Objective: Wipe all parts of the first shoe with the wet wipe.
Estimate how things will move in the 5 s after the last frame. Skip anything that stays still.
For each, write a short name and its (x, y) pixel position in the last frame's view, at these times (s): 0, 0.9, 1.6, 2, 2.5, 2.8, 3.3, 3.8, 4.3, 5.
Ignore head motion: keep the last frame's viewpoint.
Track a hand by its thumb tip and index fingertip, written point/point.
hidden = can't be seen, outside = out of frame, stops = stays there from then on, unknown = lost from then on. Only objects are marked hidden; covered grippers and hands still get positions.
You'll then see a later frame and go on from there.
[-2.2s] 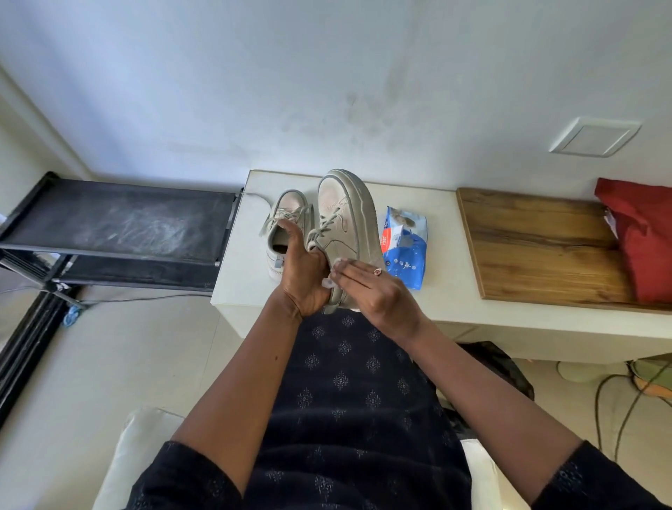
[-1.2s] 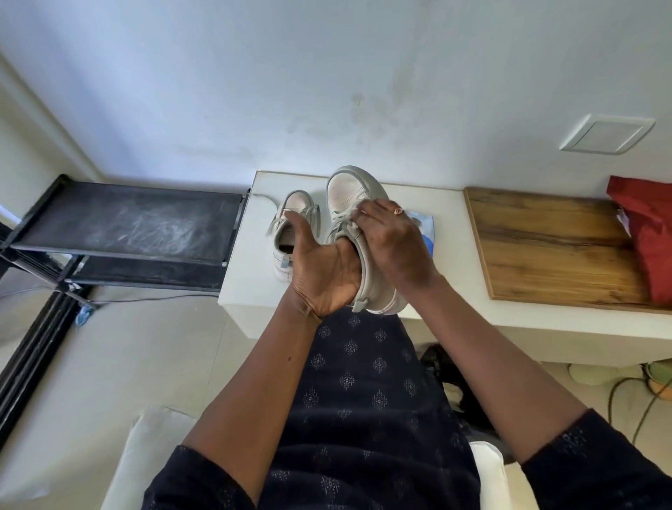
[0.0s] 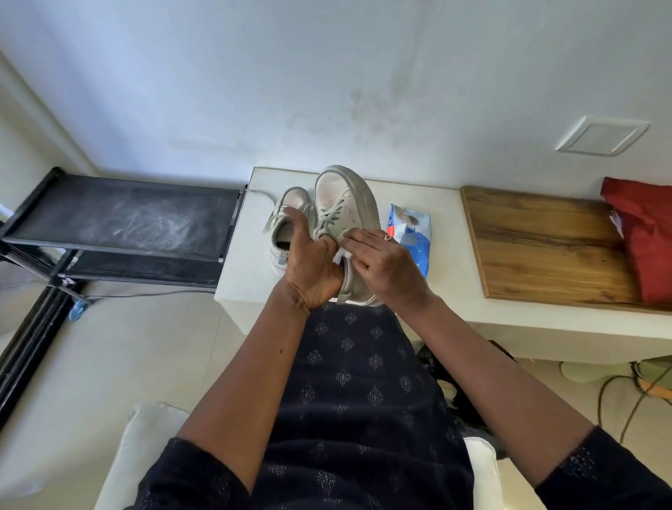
beige sneaker: (349, 224) (359, 257) (376, 257) (361, 259) (358, 257) (359, 258) (346, 255) (318, 240) (315, 237) (325, 235)
white wet wipe: (339, 252) (358, 228) (381, 170) (369, 209) (364, 207) (367, 177) (355, 181) (328, 240) (333, 259) (326, 267)
left hand: (299, 198)/(369, 224) (371, 289)/(380, 272) (350, 297)/(359, 277) (341, 296)/(353, 272) (340, 292)/(354, 265) (337, 292)/(348, 270) (321, 290)/(335, 266) (309, 280)/(325, 257) (307, 268)/(319, 258) (313, 265)/(333, 252)
right hand: (354, 247)/(343, 237) (385, 240)/(363, 229) (394, 166)/(376, 169) (381, 213)/(364, 207) (384, 210)/(369, 209) (381, 174)/(367, 174) (369, 189)/(357, 183) (344, 245)/(332, 242) (344, 265)/(329, 262) (331, 272)/(329, 271)

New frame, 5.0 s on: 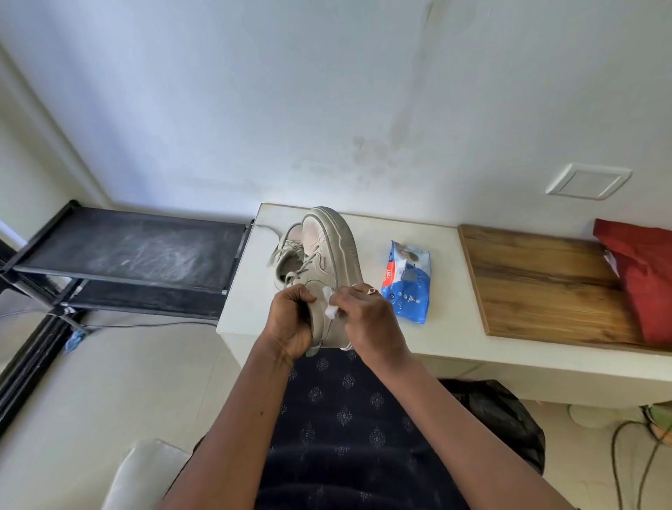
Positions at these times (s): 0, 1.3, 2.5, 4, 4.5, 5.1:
beige sneaker: (330, 271) (321, 263) (333, 249) (311, 258) (311, 253) (327, 272)
white wet wipe: (330, 302) (308, 278) (316, 259) (333, 276) (329, 250) (334, 227)
left hand: (318, 300)/(336, 288) (297, 269)/(341, 272) (294, 249)/(354, 250) (296, 252)/(333, 251) (324, 300)/(321, 286) (319, 310)/(310, 297)
right hand: (335, 307)/(332, 306) (314, 276)/(311, 275) (324, 273)/(317, 263) (347, 301)/(334, 285) (343, 264)/(333, 247) (348, 224)/(340, 219)

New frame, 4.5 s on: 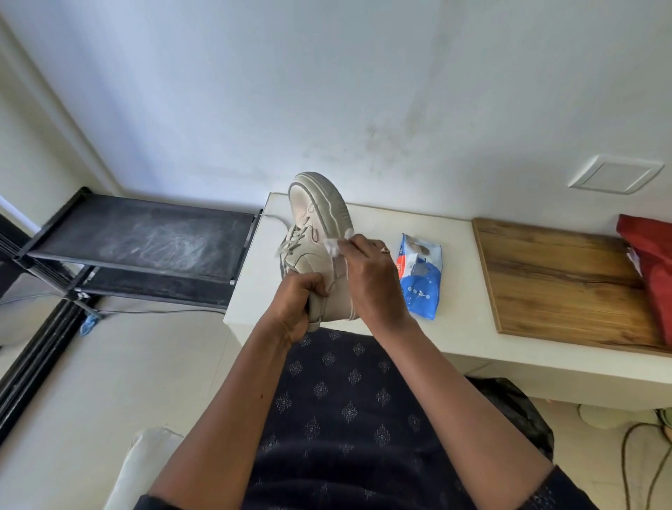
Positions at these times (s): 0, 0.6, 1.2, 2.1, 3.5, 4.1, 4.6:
beige sneaker: (319, 247) (335, 266) (301, 260) (307, 261) (302, 243) (284, 241) (278, 244)
white wet wipe: (337, 244) (344, 220) (339, 290) (338, 274) (323, 266) (325, 250) (335, 294)
left hand: (331, 297)/(328, 281) (326, 306)/(318, 292) (305, 299)/(297, 293) (317, 297)/(306, 293) (278, 246)/(338, 251) (279, 246)/(317, 241) (285, 258)/(287, 254)
right hand: (351, 259)/(341, 241) (358, 217)/(350, 212) (357, 314)/(336, 296) (356, 292)/(338, 280) (326, 288)/(317, 280) (327, 284)/(319, 257) (352, 296)/(339, 287)

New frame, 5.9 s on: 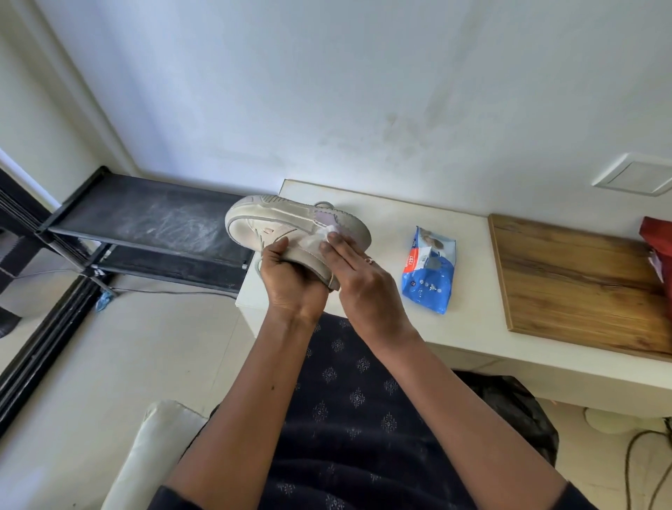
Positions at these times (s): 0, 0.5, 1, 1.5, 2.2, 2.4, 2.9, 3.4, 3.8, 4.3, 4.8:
beige sneaker: (299, 233) (333, 209) (325, 212) (350, 218) (357, 216) (364, 219) (361, 233) (329, 237) (327, 237) (334, 229) (328, 219)
white wet wipe: (321, 239) (344, 259) (361, 261) (348, 245) (360, 245) (349, 232) (392, 224) (385, 221) (355, 203) (383, 193) (372, 195)
left hand: (291, 238)/(316, 221) (302, 197)/(321, 197) (295, 188)/(354, 206) (268, 204)/(364, 225) (291, 204)/(381, 222) (296, 211)/(399, 223) (347, 212)/(391, 218) (393, 290)/(379, 302) (397, 277)/(385, 282) (383, 251)/(371, 262) (372, 257)/(362, 266)
right hand: (347, 267)/(325, 243) (344, 272)/(355, 247) (376, 250)/(384, 238) (353, 260)/(335, 265) (388, 231)/(368, 225) (374, 224)/(361, 216) (422, 227)/(400, 222) (393, 221)/(384, 220) (355, 206)/(347, 187) (412, 204)/(392, 209) (366, 195)/(369, 180)

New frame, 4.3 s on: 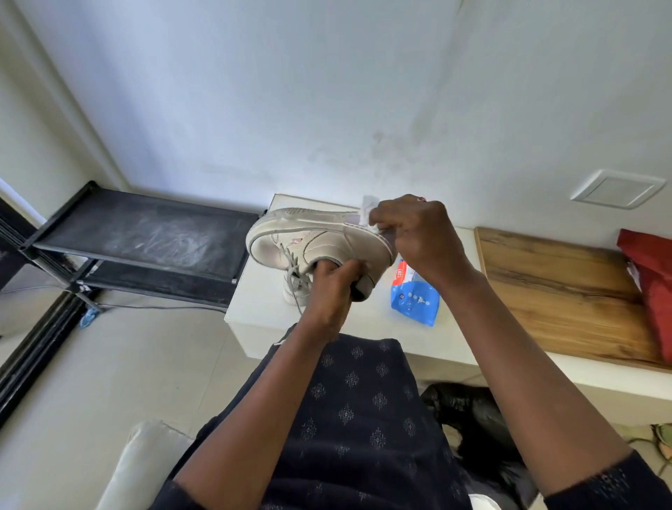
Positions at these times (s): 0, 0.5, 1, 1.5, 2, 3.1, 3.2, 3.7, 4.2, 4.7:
beige sneaker: (320, 246) (314, 236) (319, 234) (309, 226) (316, 233) (304, 239) (305, 240) (296, 244) (292, 241) (295, 247)
white wet wipe: (368, 211) (357, 213) (355, 221) (360, 216) (353, 219) (357, 223) (353, 220) (351, 227) (355, 238) (344, 231)
left hand: (368, 267)/(356, 279) (357, 273)/(348, 282) (363, 273)/(348, 281) (355, 265)/(346, 273) (365, 280)/(357, 289) (351, 279)/(339, 285) (350, 282)/(336, 286) (342, 278)/(337, 286) (337, 277)/(327, 287) (337, 280)/(324, 284)
right hand: (395, 222)/(377, 226) (352, 213)/(354, 198) (366, 224)/(349, 220) (370, 211)/(362, 220) (362, 220)/(356, 220) (360, 212)/(360, 212) (355, 210)/(355, 209) (356, 218)/(353, 218) (364, 242)/(354, 243) (360, 230)/(348, 229)

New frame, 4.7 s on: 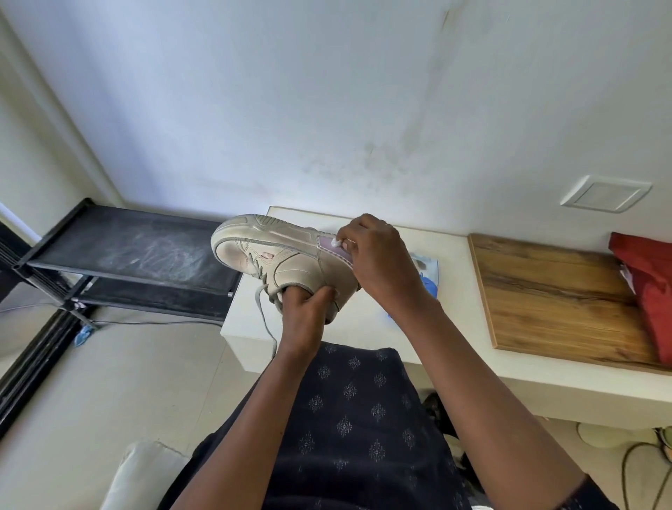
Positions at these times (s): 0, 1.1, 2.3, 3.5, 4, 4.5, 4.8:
beige sneaker: (289, 260) (296, 263) (322, 255) (326, 273) (336, 275) (341, 272) (345, 270)
white wet wipe: (337, 242) hidden hidden (353, 262) (320, 275) (319, 278) (314, 280)
left hand: (331, 291)/(319, 295) (317, 272)/(319, 288) (299, 241)/(339, 239) (281, 241)/(332, 250) (252, 260)/(332, 256) (253, 254)/(342, 247) (274, 252)/(340, 268)
right hand: (353, 241)/(341, 240) (349, 248)/(333, 238) (349, 243)/(336, 228) (362, 266)/(362, 241) (336, 279)/(322, 271) (340, 291)/(319, 282) (327, 291)/(309, 281)

